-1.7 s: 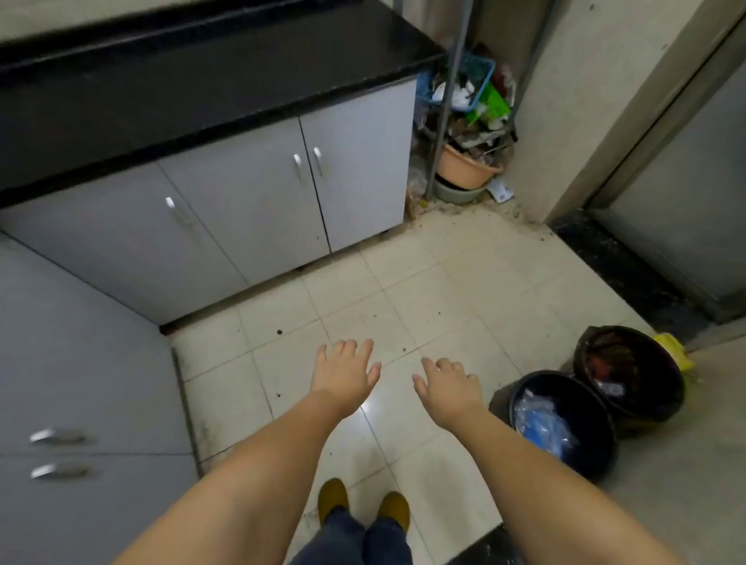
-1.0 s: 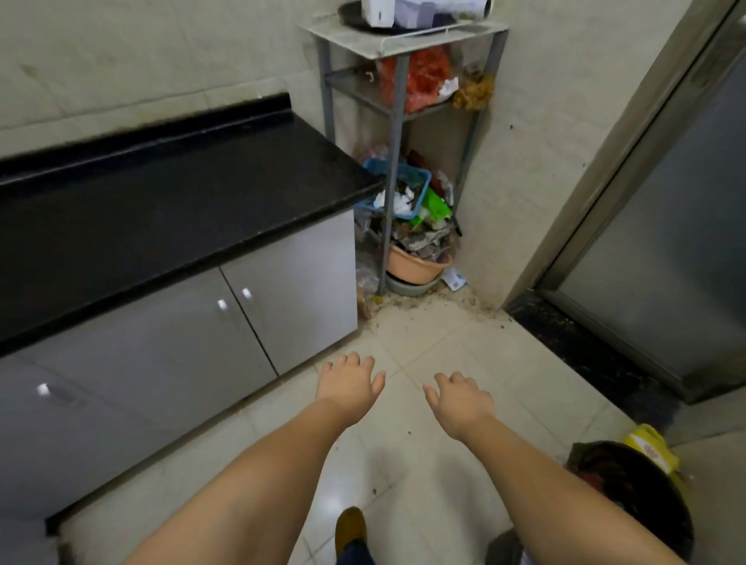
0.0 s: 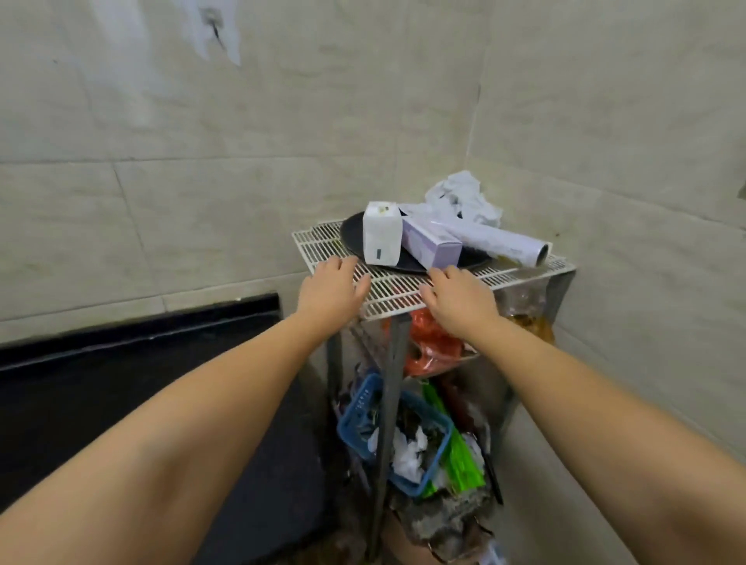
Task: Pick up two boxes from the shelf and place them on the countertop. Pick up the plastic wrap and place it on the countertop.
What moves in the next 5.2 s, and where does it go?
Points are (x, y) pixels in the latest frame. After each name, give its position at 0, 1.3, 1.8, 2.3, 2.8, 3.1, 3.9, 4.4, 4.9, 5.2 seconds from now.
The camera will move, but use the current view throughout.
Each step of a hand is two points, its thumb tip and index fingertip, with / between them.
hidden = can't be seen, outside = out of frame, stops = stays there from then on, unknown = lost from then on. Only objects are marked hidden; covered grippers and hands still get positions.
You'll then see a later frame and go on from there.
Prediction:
white box-shaped tissue pack: (382, 233) (89, 318) (68, 488) (48, 492) stops
purple and white cardboard box: (430, 241) (179, 281) (184, 421) (219, 419) (219, 419) (219, 419) (219, 419) (203, 425) (102, 398) outside
thick white plastic wrap roll: (484, 237) (484, 237) (484, 237) (484, 237) (481, 230) (479, 238) (242, 205) (243, 352) (167, 354) outside
printed paper wrapper: (490, 239) (490, 239) (490, 239) (490, 239) (481, 231) (481, 239) (250, 210) (249, 355) (175, 355) outside
left hand: (368, 274)/(354, 258) (77, 314)/(48, 308) (92, 531)/(44, 512) (282, 286)/(274, 275) (437, 256)/(423, 256) (433, 257)/(422, 254) (220, 309)/(218, 317) (214, 398)/(158, 428) (106, 399)/(67, 408) outside
right hand: (421, 284)/(431, 278) (185, 287)/(195, 263) (201, 452)/(201, 409) (320, 251)/(320, 244) (454, 252)/(457, 210) (462, 240)/(473, 228) (211, 212)/(227, 211) (223, 357)/(250, 346) (141, 364)/(170, 351) outside

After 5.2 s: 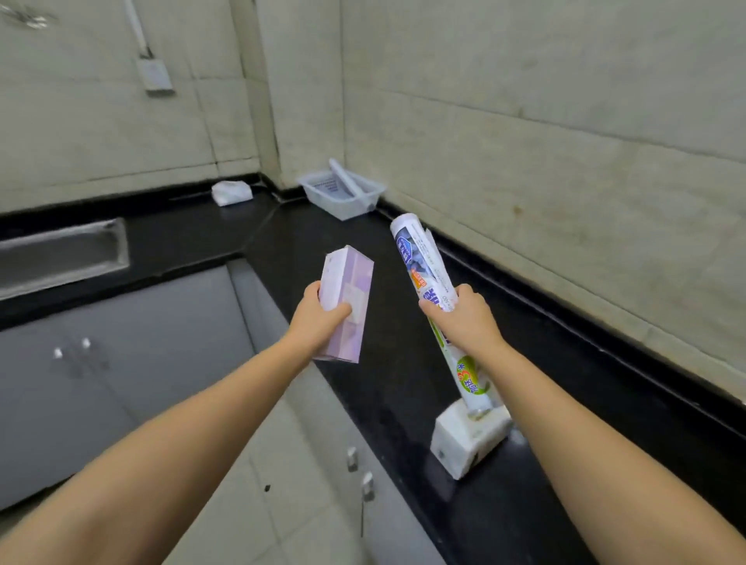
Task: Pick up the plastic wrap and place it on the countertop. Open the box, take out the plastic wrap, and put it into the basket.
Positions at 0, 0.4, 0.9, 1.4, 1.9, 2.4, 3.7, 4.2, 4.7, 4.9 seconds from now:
purple and white cardboard box: (345, 304) (191, 250) (245, 229) (292, 217) (299, 223) (298, 183) (299, 166) (304, 155) (303, 164) (302, 169)
thick white plastic wrap roll: (442, 312) (319, 272) (337, 260) (357, 275) (366, 288) (365, 308) stops
printed paper wrapper: (445, 320) (285, 261) (305, 231) (322, 230) (327, 228) (305, 223) stops
left hand: (350, 298)/(328, 281) (196, 250)/(189, 234) (249, 233)/(247, 221) (293, 228)/(297, 221) (308, 234)/(319, 222) (310, 197)/(321, 185) (306, 187)/(319, 171) (314, 177)/(322, 158) (309, 182)/(325, 164) (309, 183)/(326, 170)
right hand: (421, 301)/(449, 302) (283, 255)/(312, 256) (306, 234)/(328, 237) (324, 241)/(345, 244) (325, 244)/(345, 247) (318, 187)/(326, 189) (322, 164)/(324, 161) (320, 174)/(314, 175) (316, 174)/(322, 173) (318, 171)/(324, 177)

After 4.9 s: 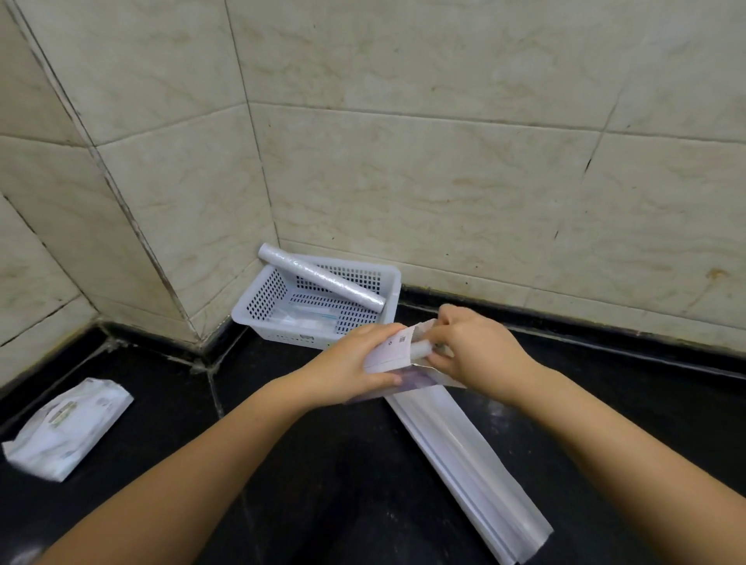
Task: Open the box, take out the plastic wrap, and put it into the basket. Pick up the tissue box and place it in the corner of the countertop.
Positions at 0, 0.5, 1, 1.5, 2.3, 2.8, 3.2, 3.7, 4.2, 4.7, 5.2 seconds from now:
purple and white cardboard box: (394, 362) (338, 395) (295, 435) stops
thick white plastic wrap roll: (472, 468) (472, 468) (472, 468) (472, 468) (461, 465) (499, 371) (340, 263) (319, 294) (322, 289) stops
printed paper wrapper: (460, 478) (460, 478) (460, 478) (460, 478) (455, 471) (449, 491) (438, 460) stops
small clear plastic rolls: (420, 348) (395, 380) (365, 323) (291, 321) (306, 317) stops
left hand: (404, 377)/(409, 323) (356, 396)/(362, 354) (331, 373)/(328, 343) (306, 352)/(303, 330) (406, 440)/(413, 432) (394, 459)/(392, 453) (316, 337)/(313, 328) (316, 341)/(308, 338) (346, 317)/(344, 313) (709, 413)/(689, 396) outside
right hand: (422, 346)/(427, 346) (410, 386)/(395, 377) (387, 328)/(375, 326) (318, 325)/(298, 305) (428, 436)/(440, 400) (469, 356)/(476, 335) (329, 266)/(327, 233) (312, 296)/(308, 273) (388, 284)/(394, 260) outside outside

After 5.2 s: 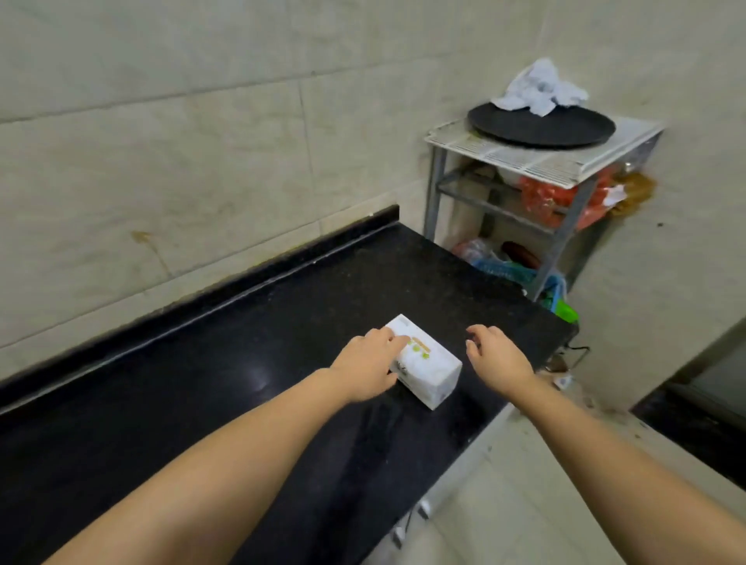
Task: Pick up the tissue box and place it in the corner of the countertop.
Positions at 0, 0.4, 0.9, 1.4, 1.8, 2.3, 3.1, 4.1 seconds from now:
white box-shaped tissue pack: (424, 361) (421, 363) (328, 354) outside hidden hidden hidden hidden
left hand: (396, 369)/(405, 336) (422, 382)/(442, 344) (336, 373)/(309, 334) outside unknown
right hand: (467, 341)/(468, 331) (465, 374)/(465, 359) (443, 357)/(444, 343) (11, 486)/(15, 450) unknown

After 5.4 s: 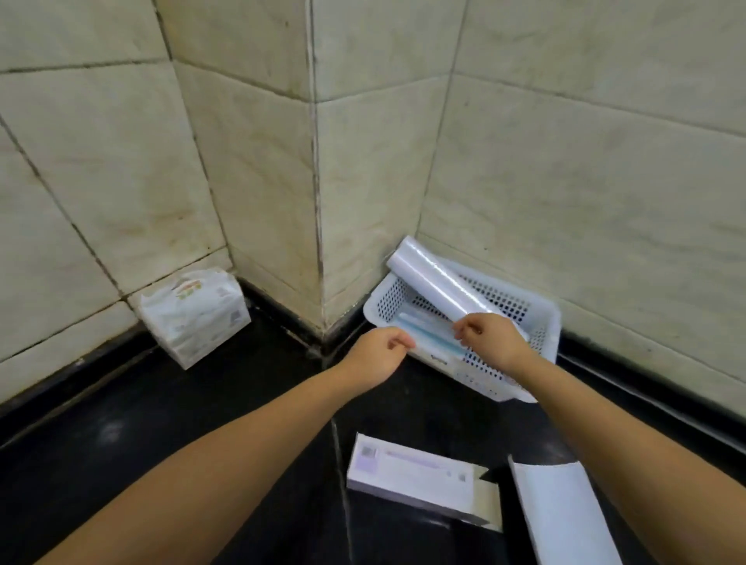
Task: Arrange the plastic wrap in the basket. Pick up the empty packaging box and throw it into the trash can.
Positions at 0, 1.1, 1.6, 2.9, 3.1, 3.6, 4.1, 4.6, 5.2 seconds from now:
purple and white cardboard box: (420, 480) (420, 480) (420, 480) (420, 480) (420, 480) (420, 480) (420, 480) (420, 480) (414, 513)
thick white plastic wrap roll: (449, 294) (449, 294) (449, 294) (440, 294) (445, 302) (472, 251) (457, 277) (467, 284) (467, 284)
printed paper wrapper: (564, 515) (564, 515) (564, 515) (564, 515) (564, 515) (564, 515) (564, 515) (564, 515) (547, 557)
small clear plastic rolls: (429, 330) (458, 296) (452, 300) (442, 335) stops
thin shiny plastic wrap roll: (462, 284) (462, 284) (462, 284) (462, 284) (462, 284) (461, 295) (454, 299) stops
left hand: (400, 347)/(413, 351) (426, 330)/(439, 321) (415, 341)/(412, 345) (414, 308)/(427, 309) (417, 293)/(425, 307) (449, 302)/(468, 278) (438, 314)/(454, 294) (449, 369)/(460, 350) (436, 529)/(424, 480)
right hand: (469, 329)/(454, 333) (483, 307)/(469, 293) (472, 319)/(464, 297) (459, 305)/(463, 284) (458, 314)/(462, 290) (487, 277)/(491, 256) (472, 293)/(472, 271) (554, 373)/(550, 343) outside

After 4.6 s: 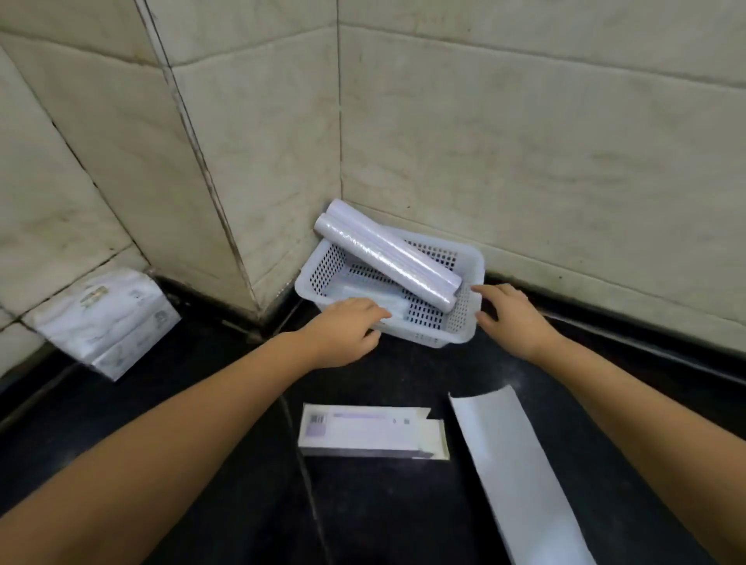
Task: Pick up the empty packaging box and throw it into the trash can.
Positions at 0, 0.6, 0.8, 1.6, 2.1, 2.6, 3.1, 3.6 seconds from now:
purple and white cardboard box: (371, 431) (369, 476) (426, 462) hidden hidden hidden hidden hidden
printed paper wrapper: (519, 478) (493, 460) (540, 423) hidden hidden hidden hidden outside
left hand: (379, 330)/(389, 310) (386, 477)/(372, 437) (452, 466)/(428, 424) unknown
right hand: (477, 315)/(472, 288) (572, 516)/(550, 512) (688, 546)/(632, 516) unknown

